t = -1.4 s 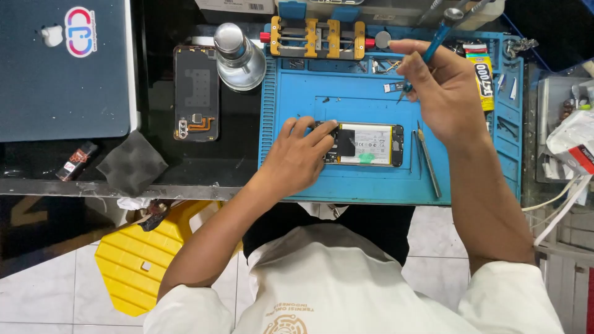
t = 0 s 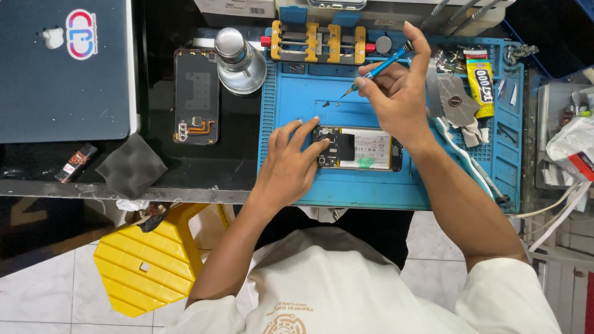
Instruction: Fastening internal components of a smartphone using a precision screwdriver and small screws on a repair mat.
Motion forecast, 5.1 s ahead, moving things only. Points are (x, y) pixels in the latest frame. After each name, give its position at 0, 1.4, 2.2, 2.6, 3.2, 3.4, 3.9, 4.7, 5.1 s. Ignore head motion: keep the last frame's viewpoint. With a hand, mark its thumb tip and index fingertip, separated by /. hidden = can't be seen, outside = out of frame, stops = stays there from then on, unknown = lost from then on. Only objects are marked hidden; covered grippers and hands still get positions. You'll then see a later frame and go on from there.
blue precision screwdriver: (381, 68) (448, 45) (447, 47) (442, 49) (441, 50) (441, 50) (436, 51) (430, 55) (430, 55)
small black scrap: (326, 104) (326, 104) (325, 104) (324, 99) (322, 89) (319, 86) (255, 107) hidden hidden
left hand: (311, 157)/(325, 143) (289, 74)/(311, 65) (323, 106)/(316, 102) (318, 96)/(316, 102) (318, 87)/(321, 100) (317, 85)/(320, 98) (260, 111)/(250, 115) (132, 215)/(133, 216) (138, 206)/(136, 205)
right hand: (359, 80)/(402, 30) (429, 46)/(502, 13) (429, 46)/(498, 12) (423, 48)/(485, 12) (420, 51)/(479, 15) (420, 50)/(478, 15) (416, 51)/(476, 14) (408, 61)/(466, 15) (405, 64)/(462, 14)

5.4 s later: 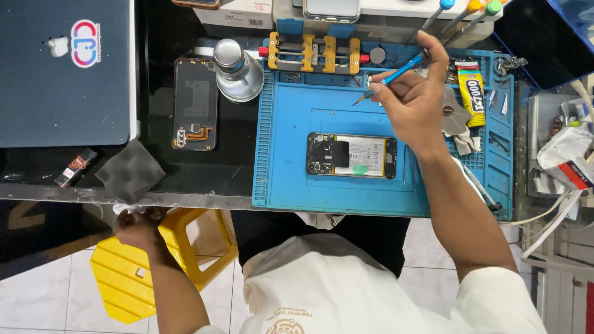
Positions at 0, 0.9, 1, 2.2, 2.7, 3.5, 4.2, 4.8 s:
blue precision screwdriver: (394, 76) (376, 79) (377, 79) (362, 90) (359, 93) (364, 89) stops
left hand: (135, 212)/(129, 208) (288, 105)/(312, 95) (299, 112)/(320, 101) (294, 109)/(315, 108) (324, 130)/(320, 120) (321, 117)/(315, 115) (315, 108)/(319, 106) (337, 124)/(326, 112)
right hand: (373, 88)/(414, 40) (359, 90)/(393, 47) (360, 89)/(396, 45) (348, 98)/(373, 61) (348, 100)/(369, 61) (354, 94)/(378, 57) stops

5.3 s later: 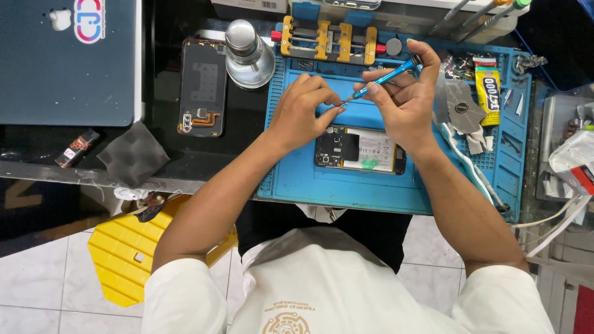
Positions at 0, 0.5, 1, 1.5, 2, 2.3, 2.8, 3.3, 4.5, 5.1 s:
blue precision screwdriver: (383, 81) (382, 81) (381, 82) (382, 82) (383, 83) (402, 73) (402, 72) (375, 115) (367, 118) (364, 120)
left hand: (343, 110)/(337, 106) (342, 110)/(336, 106) (343, 109)/(333, 107) (339, 109)/(334, 104) (342, 111)/(338, 102) (325, 115)/(324, 104) (329, 165)/(330, 146) (332, 171)/(336, 153) stops
right hand: (370, 86)/(402, 50) (369, 87)/(402, 51) (365, 90)/(399, 54) (366, 89)/(401, 56) (366, 89)/(402, 55) (381, 78)/(433, 38) (381, 79)/(425, 35) (355, 125)/(395, 83) (352, 128)/(381, 91) (349, 130)/(375, 94)

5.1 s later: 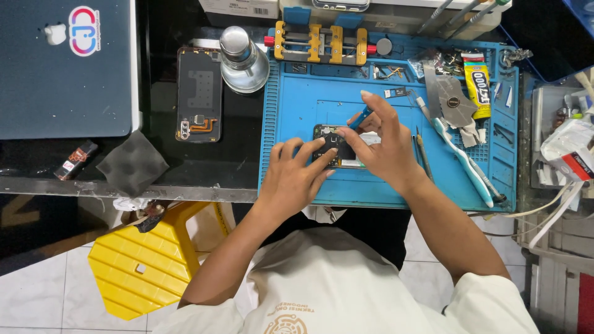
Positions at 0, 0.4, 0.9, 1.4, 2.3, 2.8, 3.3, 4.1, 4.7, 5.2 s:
blue precision screwdriver: (359, 119) (350, 130) (350, 131) (347, 133) (354, 127) (355, 126) (354, 128) (353, 129) (355, 127) (373, 87)
right hand: (345, 129)/(369, 93) (340, 137)/(351, 106) (343, 137)/(345, 109) (340, 140)/(340, 117) (340, 137)/(345, 109) (342, 136)/(356, 108) (343, 137)/(358, 110) (345, 138)/(355, 112) (344, 138)/(353, 110) (355, 99)/(389, 56)

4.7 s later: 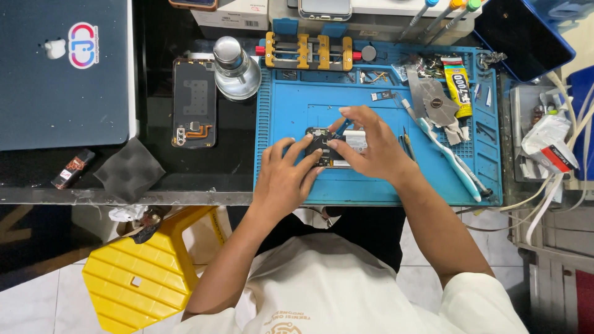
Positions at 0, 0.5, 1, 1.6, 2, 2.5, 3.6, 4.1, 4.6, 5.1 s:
blue precision screwdriver: (343, 128) (356, 89) (337, 75) (336, 76) (351, 86) (366, 139) (365, 142) (364, 142) (344, 147) (335, 151)
right hand: (333, 140)/(340, 112) (341, 101)/(369, 59) (324, 85)/(348, 44) (322, 87)/(346, 45) (336, 94)/(366, 50) (353, 151)/(387, 108) (353, 153)/(384, 113) (352, 155)/(381, 115) (341, 160)/(345, 132) (339, 164)/(334, 141)

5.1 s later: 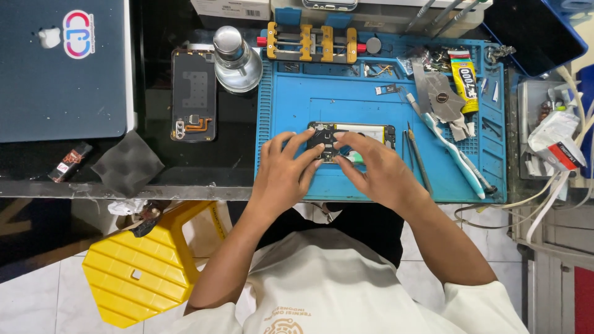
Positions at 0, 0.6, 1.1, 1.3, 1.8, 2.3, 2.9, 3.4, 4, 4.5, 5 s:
blue precision screwdriver: (338, 147) (329, 153) (349, 146) (346, 147) (348, 145) (341, 147) (344, 147) (340, 150) (349, 64) (338, 71) (347, 75)
right hand: (341, 160)/(337, 136) (337, 160)/(331, 145) (339, 153)/(347, 135) (337, 156)/(341, 137) (340, 152)/(344, 137) (338, 156)/(338, 136) (337, 155)/(342, 138) (334, 159)/(335, 135) (332, 74)/(370, 20) (324, 81)/(348, 33) (332, 78)/(363, 32)

